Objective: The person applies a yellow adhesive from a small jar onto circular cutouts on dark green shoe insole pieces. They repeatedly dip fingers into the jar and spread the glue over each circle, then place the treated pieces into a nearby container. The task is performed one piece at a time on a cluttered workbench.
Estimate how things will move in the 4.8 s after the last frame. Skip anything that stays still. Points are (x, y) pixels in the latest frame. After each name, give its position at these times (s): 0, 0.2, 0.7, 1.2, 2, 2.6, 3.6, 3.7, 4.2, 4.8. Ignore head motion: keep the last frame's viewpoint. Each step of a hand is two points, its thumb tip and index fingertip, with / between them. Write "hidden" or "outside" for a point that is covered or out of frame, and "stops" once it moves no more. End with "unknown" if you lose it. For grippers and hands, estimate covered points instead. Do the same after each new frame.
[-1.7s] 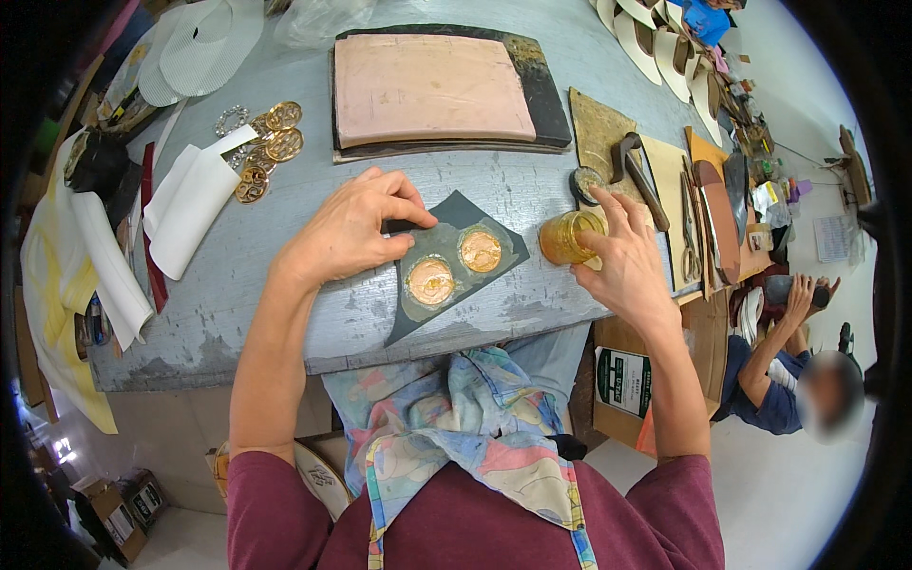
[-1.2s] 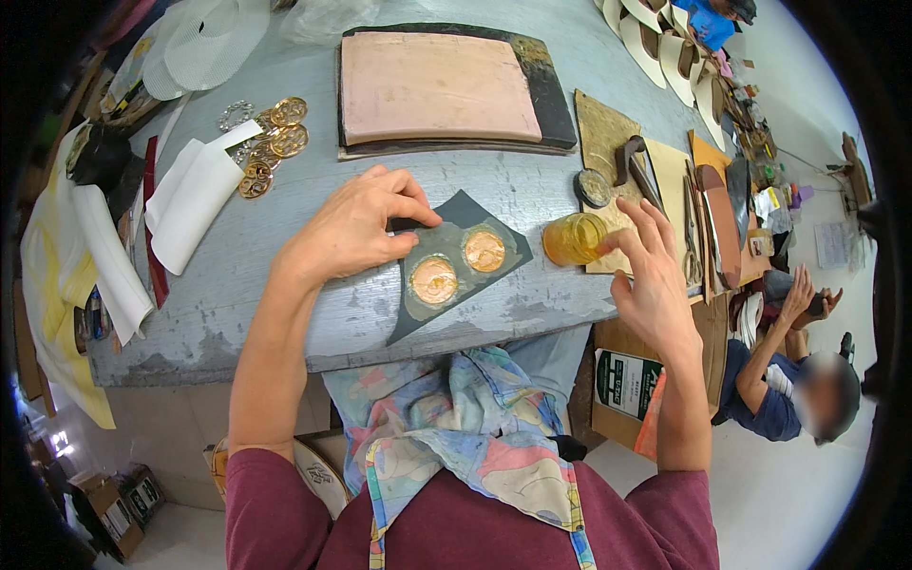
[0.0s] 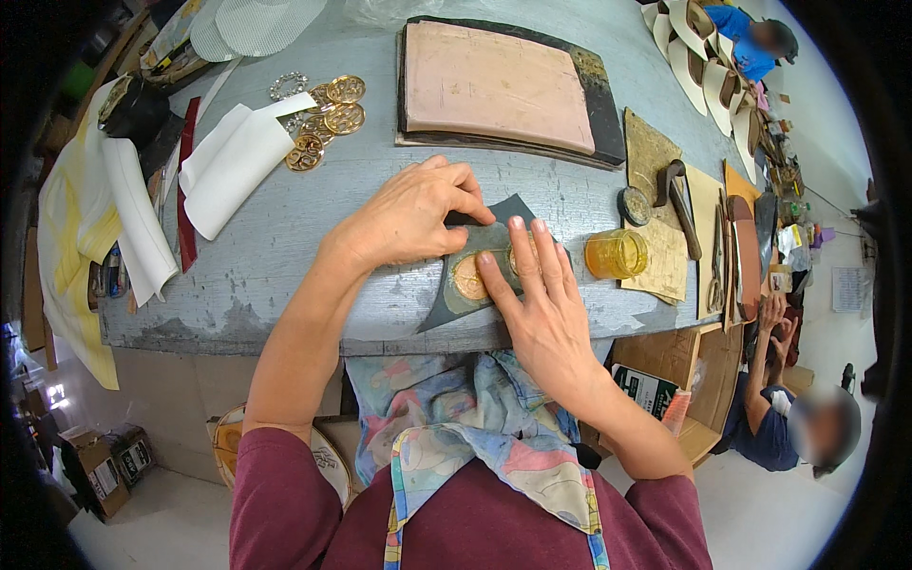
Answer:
right hand: (513, 304)/(488, 260) (501, 310)/(466, 272) (490, 306)/(456, 274) (509, 321)/(475, 289) (508, 323)/(474, 291) (514, 325)/(494, 290) (511, 292)/(485, 254) (514, 296)/(487, 257) (508, 308)/(483, 269) (493, 330)/(457, 296)

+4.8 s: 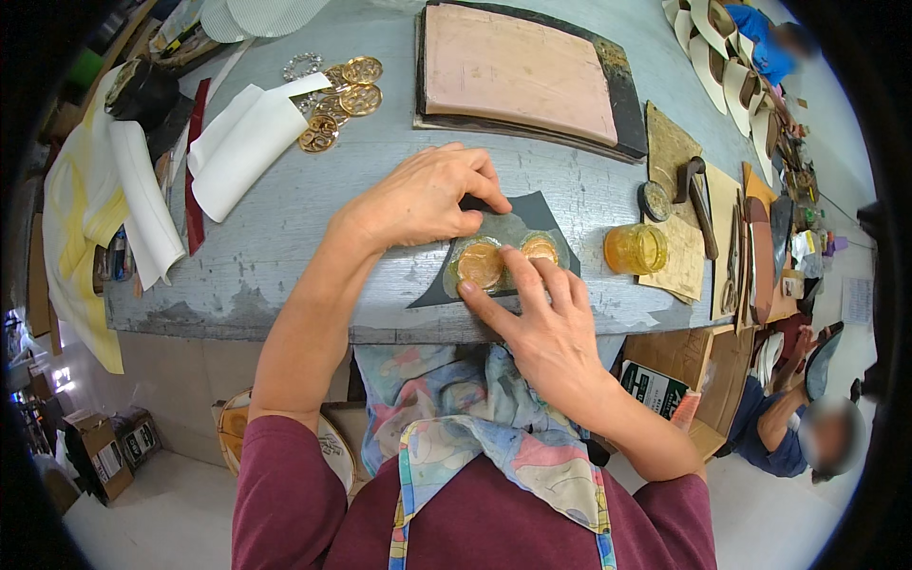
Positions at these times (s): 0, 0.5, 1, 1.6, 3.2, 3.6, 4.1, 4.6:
left hand: (467, 217)/(494, 208) (464, 219)/(496, 212) (484, 221)/(489, 211) (496, 229)/(521, 217) stops
right hand: (507, 321)/(472, 285) (669, 296)/(645, 245) (668, 278)/(649, 251) (640, 329)/(611, 301) (580, 296)/(555, 252) (558, 327)/(537, 304) (667, 276)/(641, 249) (686, 314)/(652, 289)

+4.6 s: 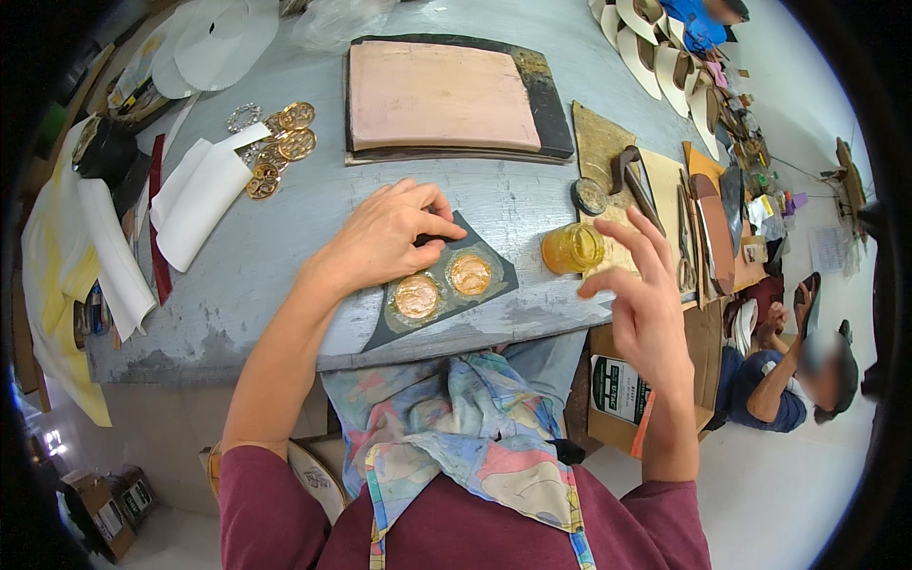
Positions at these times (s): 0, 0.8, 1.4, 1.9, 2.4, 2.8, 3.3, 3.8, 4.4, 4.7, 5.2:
dark green leather piece with two tan circles: (440, 284) (442, 285) (441, 283) (442, 285) (442, 284) (455, 280) stops
right hand: (633, 297)/(592, 279) (523, 329)/(496, 287) (532, 307)/(502, 269) (501, 294)/(459, 267) (523, 321)/(493, 303) (620, 270)/(589, 240) (643, 272)/(616, 250) (542, 335)/(499, 306) (478, 309)/(436, 287) (475, 330)/(446, 316) (506, 300)/(463, 278)

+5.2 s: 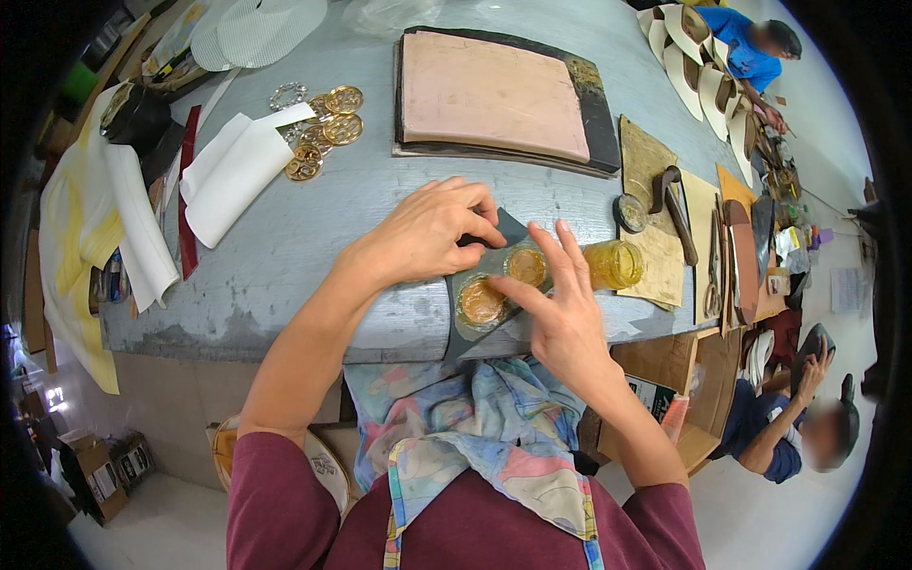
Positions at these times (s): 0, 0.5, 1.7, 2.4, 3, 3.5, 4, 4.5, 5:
right hand: (539, 309)/(500, 282) (525, 346)/(507, 320) (550, 332)/(522, 284) (568, 326)/(596, 234) (678, 299)/(745, 227) (656, 306)/(631, 268) (571, 314)/(545, 281) (642, 293)/(615, 259) (638, 293)/(617, 269)

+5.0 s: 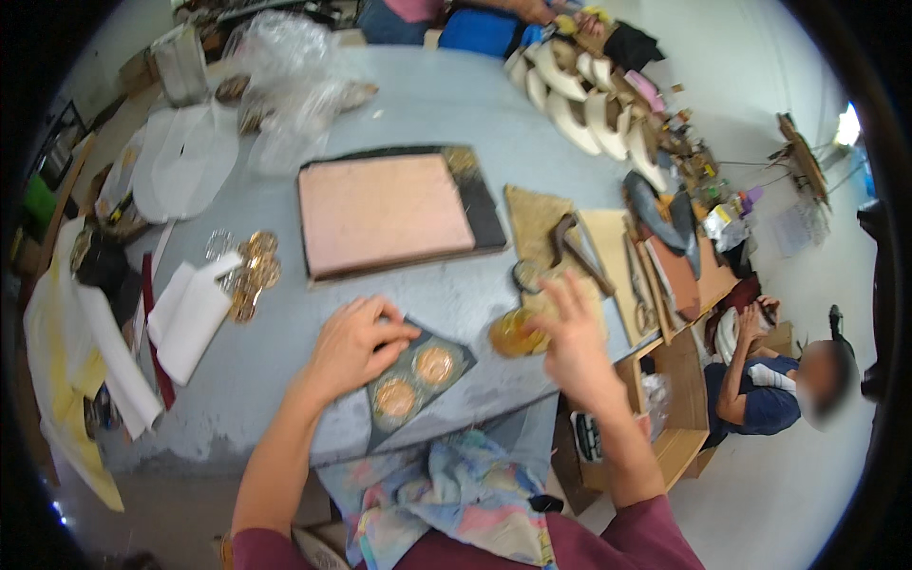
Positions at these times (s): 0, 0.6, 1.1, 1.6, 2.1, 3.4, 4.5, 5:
right hand: (556, 343)/(529, 330) (480, 385)/(449, 342) (461, 375)/(427, 356) (482, 390)/(458, 376) (484, 389)/(471, 370) (530, 393)/(488, 383) (482, 398)/(454, 381) (493, 383)/(457, 362)

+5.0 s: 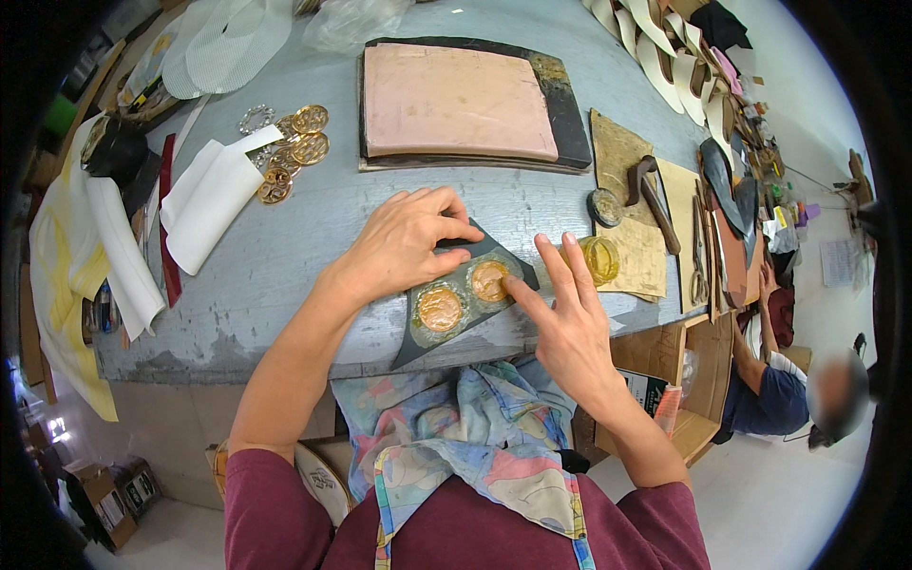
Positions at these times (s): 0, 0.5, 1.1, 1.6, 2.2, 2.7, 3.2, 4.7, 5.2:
dark green leather piece with two tan circles: (463, 292) (460, 291) (315, 310) (298, 507) (281, 518) hidden hidden hidden hidden
small glass jar of yellow glue: (594, 261) (594, 261) (594, 261) (594, 261) (594, 261) (594, 261) (569, 253) (548, 242) (561, 235)
left hand: (460, 260)/(474, 236) (459, 256)/(467, 226) (263, 290)/(269, 261) (281, 515)/(264, 503) (294, 503)/(275, 504) (350, 370)/(343, 342) (556, 282)/(550, 217) (523, 255)/(522, 202) (558, 247)/(534, 194)
right hand: (547, 315)/(515, 283) (526, 338)/(493, 311) (568, 316)/(541, 296) (519, 288)/(492, 272) (515, 309)/(487, 291) (626, 248)/(639, 206) (575, 220)/(605, 173) (506, 258)/(580, 185) (510, 255)/(594, 195)

